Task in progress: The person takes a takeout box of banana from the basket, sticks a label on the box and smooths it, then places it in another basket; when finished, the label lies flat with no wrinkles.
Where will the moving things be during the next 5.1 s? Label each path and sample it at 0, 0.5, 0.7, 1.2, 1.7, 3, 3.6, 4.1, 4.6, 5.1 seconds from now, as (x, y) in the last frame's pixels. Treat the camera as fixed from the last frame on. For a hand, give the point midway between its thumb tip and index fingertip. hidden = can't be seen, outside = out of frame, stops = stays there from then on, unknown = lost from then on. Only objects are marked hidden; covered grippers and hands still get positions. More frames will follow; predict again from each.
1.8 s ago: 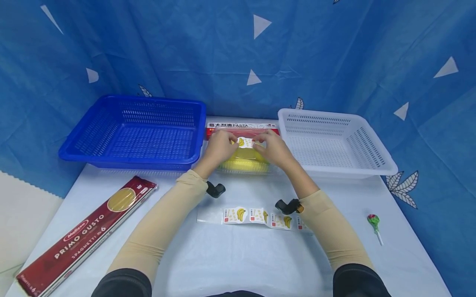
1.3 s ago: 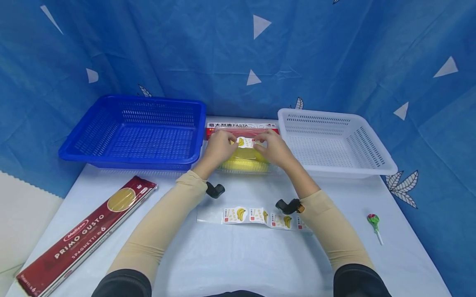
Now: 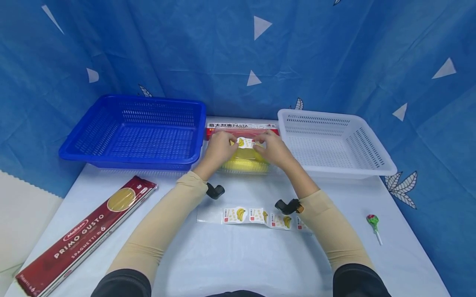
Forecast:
left hand: (237, 142) (238, 141) (238, 141) (233, 155) (223, 153) (220, 146) (220, 145) (219, 142) stops
right hand: (252, 144) (251, 143) (252, 142) (268, 146) (316, 156) (379, 159) (384, 159) (383, 159) (384, 160) (385, 164)

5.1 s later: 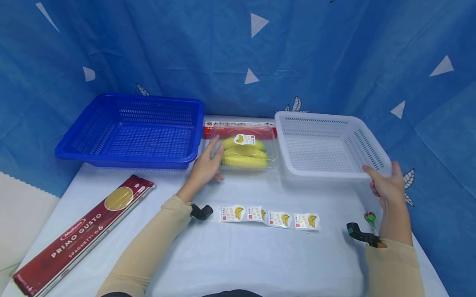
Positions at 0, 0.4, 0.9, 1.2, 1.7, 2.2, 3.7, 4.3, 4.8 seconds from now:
white banana label sticker: (245, 139) (246, 139) (245, 141) (247, 143) (249, 149) (245, 149) (275, 119) (297, 118) (310, 120)
clear takeout box of bananas: (244, 151) (245, 151) (244, 153) (244, 154) (246, 160) (241, 158) (273, 130) (294, 129) (308, 130)
left hand: (219, 139) (221, 141) (221, 143) (223, 144) (225, 152) (222, 154) (243, 126) (271, 120) (287, 122)

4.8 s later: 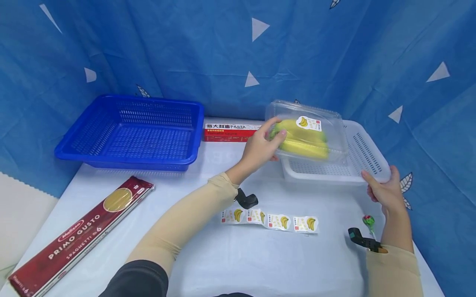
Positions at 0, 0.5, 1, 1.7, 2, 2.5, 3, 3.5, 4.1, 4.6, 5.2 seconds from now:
white banana label sticker: (309, 123) (323, 122) (326, 123) (328, 134) (329, 137) (328, 141) (331, 143) stops
clear takeout box of bananas: (306, 133) (318, 132) (323, 134) (324, 144) (324, 147) (323, 150) (325, 151) (326, 151) stops
left hand: (286, 124) (302, 120) (308, 122) (314, 128) (316, 132) (319, 135) (320, 134) (319, 138) (317, 143) (314, 150) (317, 143)

